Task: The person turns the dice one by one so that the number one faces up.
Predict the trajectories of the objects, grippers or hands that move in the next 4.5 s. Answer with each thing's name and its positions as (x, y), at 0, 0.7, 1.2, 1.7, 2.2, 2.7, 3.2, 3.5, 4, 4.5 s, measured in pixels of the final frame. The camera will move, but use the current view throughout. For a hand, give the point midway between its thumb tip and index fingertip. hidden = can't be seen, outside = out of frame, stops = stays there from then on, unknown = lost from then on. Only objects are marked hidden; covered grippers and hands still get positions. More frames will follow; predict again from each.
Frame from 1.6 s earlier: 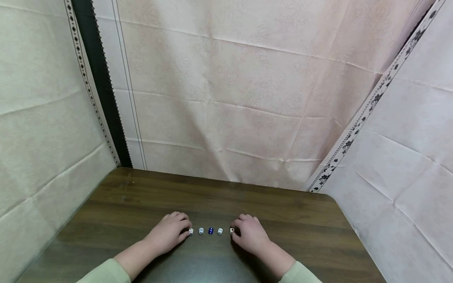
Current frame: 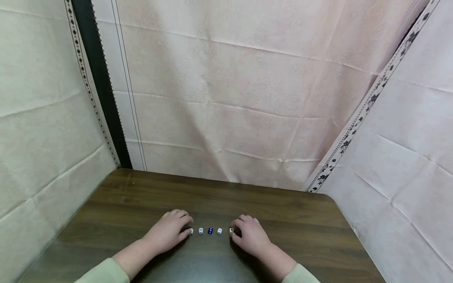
left hand: (190, 228) (197, 228) (204, 228) (207, 229) (207, 228) (206, 229) (209, 230) (209, 230) (215, 230) (220, 230)
right hand: (230, 231) (246, 230) (255, 232) stops

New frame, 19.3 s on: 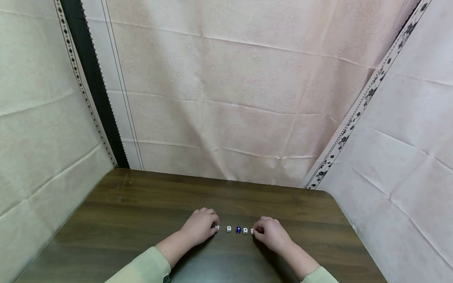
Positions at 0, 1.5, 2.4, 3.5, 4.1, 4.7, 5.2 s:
left hand: (216, 229) (217, 229) (217, 230) (204, 228) stops

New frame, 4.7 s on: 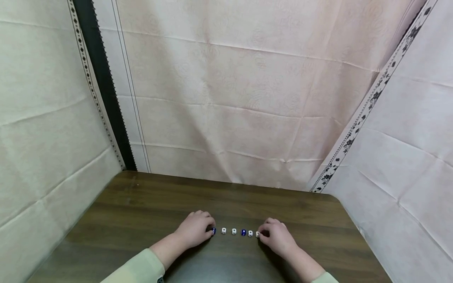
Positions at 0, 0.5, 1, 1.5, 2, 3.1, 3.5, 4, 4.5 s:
left hand: (212, 232) (212, 232) (213, 231) (213, 228) (213, 231) (202, 231) (199, 232) (202, 231) (203, 232)

